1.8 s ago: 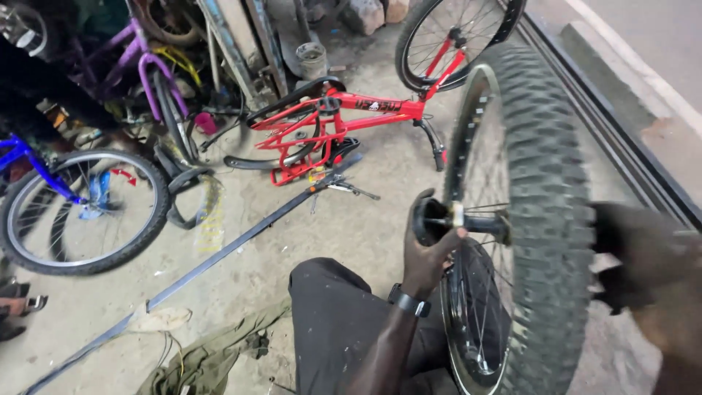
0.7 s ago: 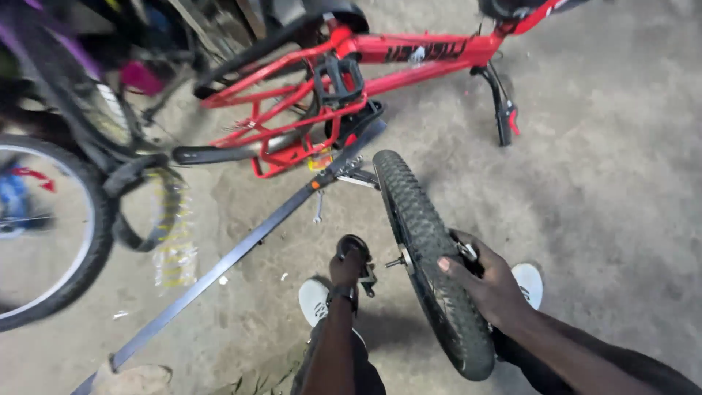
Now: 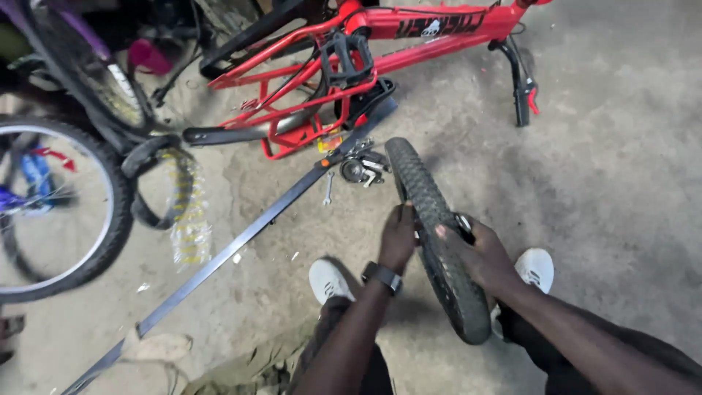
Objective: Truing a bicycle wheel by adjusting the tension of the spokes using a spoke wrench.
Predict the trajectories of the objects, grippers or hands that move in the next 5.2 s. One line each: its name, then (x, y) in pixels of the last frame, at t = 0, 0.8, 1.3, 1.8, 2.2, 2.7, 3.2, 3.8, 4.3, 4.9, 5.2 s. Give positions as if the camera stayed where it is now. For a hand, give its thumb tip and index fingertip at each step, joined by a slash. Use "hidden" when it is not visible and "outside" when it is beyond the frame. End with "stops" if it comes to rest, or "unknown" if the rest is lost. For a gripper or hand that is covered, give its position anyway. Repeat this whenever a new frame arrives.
black spoked wheel rim with hub: (430, 241) (318, 266) (326, 289) (334, 311) (310, 311) outside hidden hidden hidden hidden hidden
black knobby tire with white stripe: (439, 239) (302, 274) (315, 297) (327, 319) (302, 309) outside hidden hidden hidden hidden hidden
larger silver wrench: (464, 224) (410, 199) (366, 225) stops
screwdriver with black and orange handle: (333, 158) (333, 158) (333, 158) (326, 176) outside hidden hidden hidden hidden hidden hidden
left hand: (404, 207)/(410, 209) (305, 283)/(289, 288) unknown
right hand: (442, 230)/(441, 230) (406, 195)/(402, 201) (379, 175)/(377, 156) (377, 182)/(368, 158) (394, 262)/(392, 240) outside unknown

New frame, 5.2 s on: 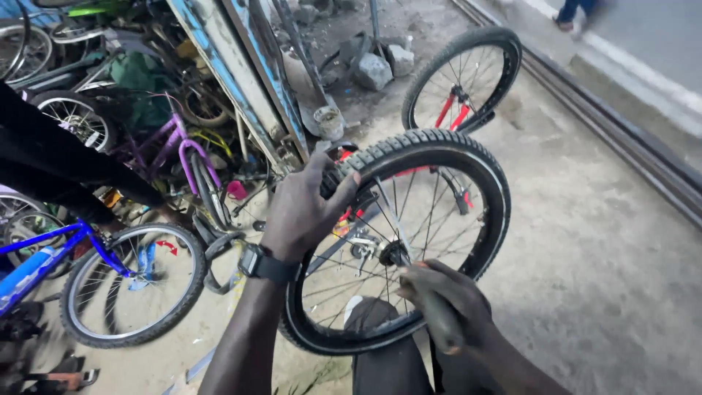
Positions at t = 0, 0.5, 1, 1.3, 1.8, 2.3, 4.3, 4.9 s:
black spoked wheel rim with hub: (395, 250) (397, 251) (394, 247) (394, 245) (380, 243) (371, 256) (429, 277) (367, 255)
black knobby tire with white stripe: (395, 241) (393, 242) (390, 238) (388, 236) (371, 235) (363, 251) (411, 262) (382, 263)
screwdriver with black and orange handle: (426, 294) (433, 253) (432, 233) (430, 236) (493, 253) (525, 200) (437, 270) (409, 257)
left hand: (353, 179)/(330, 163) (359, 177)/(334, 171) (384, 183)/(364, 192) (377, 190)/(360, 184) (364, 189)/(353, 175) (354, 201)/(317, 181) unknown
right hand: (412, 306)/(404, 280) (422, 263)/(424, 236) (415, 237)/(418, 216) (416, 244)/(414, 222) (482, 250)/(481, 243) (504, 194)/(496, 184) (417, 245)/(413, 251) (395, 231)/(391, 246)

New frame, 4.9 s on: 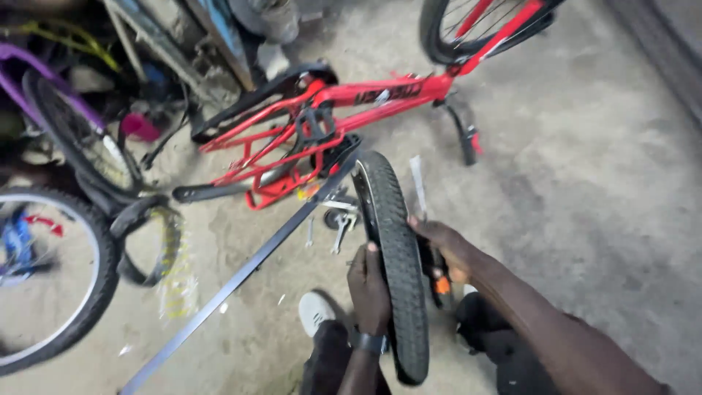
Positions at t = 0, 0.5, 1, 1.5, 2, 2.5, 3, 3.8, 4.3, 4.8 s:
black spoked wheel rim with hub: (375, 252) (351, 236) (404, 209) (363, 202) (354, 236) (380, 218) (375, 219) (357, 212) (338, 230) (352, 237)
black knobby tire with white stripe: (397, 263) (371, 234) (396, 210) (395, 207) (372, 234) (392, 218) (387, 221) (347, 212) (324, 236) (335, 233)
screwdriver with black and orange handle: (432, 252) (408, 223) (418, 194) (436, 195) (420, 262) (412, 212) (415, 208) (386, 250) hidden hidden
left hand: (371, 246)/(385, 255) (342, 210)/(344, 203) (381, 229)/(401, 243) (367, 206)/(374, 236) (328, 205)/(350, 229) (373, 220)/(384, 223) (368, 221)/(383, 230) (315, 215)/(337, 226) (276, 222)/(297, 219) (321, 221)/(323, 217)
right hand: (413, 218)/(406, 234) (385, 235)/(378, 231) (402, 182)/(397, 185) (416, 171)/(418, 183) (384, 256)/(386, 244) (397, 183)/(398, 194) (394, 185)/(400, 196) (361, 257)/(351, 248) (393, 320)/(379, 292) (375, 267)/(385, 255)

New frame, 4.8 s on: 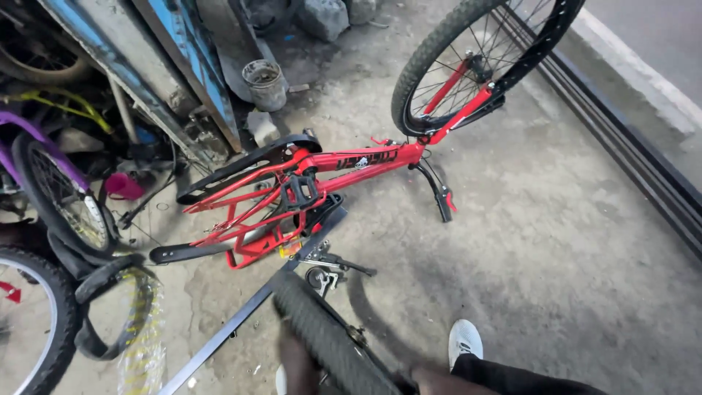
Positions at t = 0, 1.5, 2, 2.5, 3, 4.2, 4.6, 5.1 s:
black spoked wheel rim with hub: (349, 342) (363, 329) (357, 332) (357, 335) (366, 333) (279, 363) (290, 368) (276, 369)
black knobby tire with white stripe: (329, 340) (354, 333) (364, 333) (361, 331) (367, 330) (297, 302) (199, 323) (226, 305)
screwdriver with black and orange handle: hidden outside outside hidden hidden hidden (305, 229) (330, 215)
left hand: (306, 315)/(305, 307) (344, 329)/(350, 332) (346, 321)/(353, 327) (349, 317)/(358, 324) (381, 330)/(386, 334) (244, 352)/(268, 358) (246, 351)/(268, 350) (238, 351)/(259, 357)
right hand: outside/(395, 374) outside/(365, 392) (380, 385)/(388, 379) (388, 358)/(410, 352) (401, 339)/(413, 312) (356, 284)/(351, 256) (322, 235)/(305, 222) (338, 237)/(328, 209)

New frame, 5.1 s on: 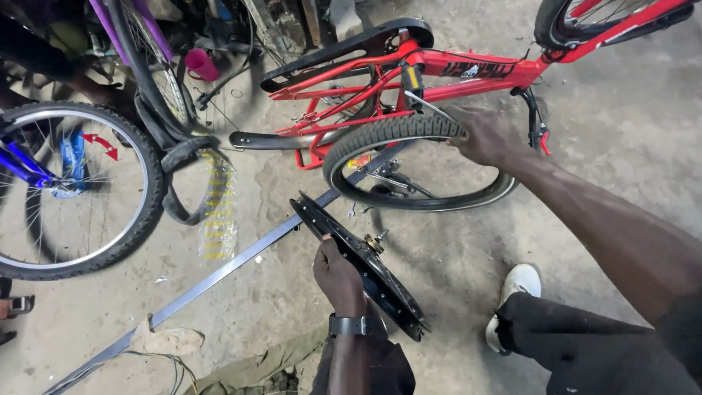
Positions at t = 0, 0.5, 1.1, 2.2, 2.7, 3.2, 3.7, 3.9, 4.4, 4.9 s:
black spoked wheel rim with hub: (362, 263) (370, 253) (363, 241) outside outside outside outside outside outside hidden
black knobby tire with white stripe: (422, 162) (421, 176) (428, 240) stops
screwdriver with black and orange handle: (444, 117) (428, 128) (437, 221) hidden hidden hidden hidden hidden hidden hidden
left hand: (326, 238)/(346, 248) (335, 237)/(351, 241) (344, 234)/(348, 233) unknown
right hand: (447, 145)/(443, 111) (441, 147)/(431, 120) (435, 227)/(439, 228) outside outside outside outside unknown

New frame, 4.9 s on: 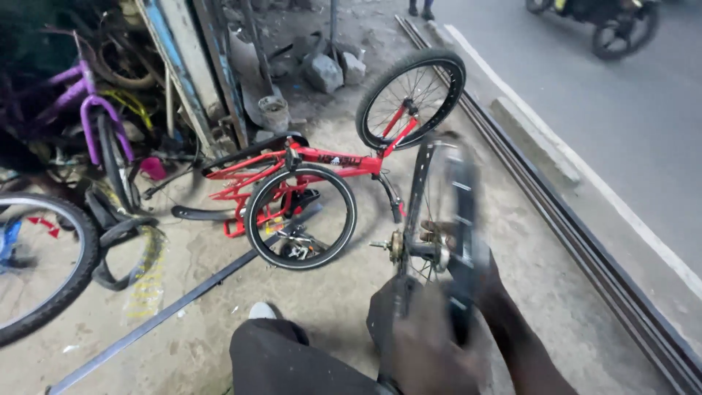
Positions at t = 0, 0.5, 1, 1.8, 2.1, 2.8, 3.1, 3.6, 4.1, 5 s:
black spoked wheel rim with hub: (437, 250) (450, 254) (437, 248) (410, 236) (407, 239) (399, 255) (406, 268) (405, 331) (429, 315) (430, 303)
left hand: (466, 320)/(452, 287) (487, 360)/(471, 316) (467, 349)/(432, 289) (372, 298)/(349, 264) (337, 291)/(326, 263) (327, 297)/(322, 271) (332, 314)/(317, 285) (373, 287)/(353, 253) (376, 283)/(360, 256) (341, 350)/(331, 328)
right hand: (449, 241)/(433, 225) (458, 235)/(447, 219) (455, 240)/(451, 211) (438, 236)/(445, 208) (446, 213)/(433, 211) (455, 222)/(448, 212) (464, 213)/(457, 203) (448, 266)/(431, 256) (457, 278)/(444, 258) (450, 296)/(444, 290)

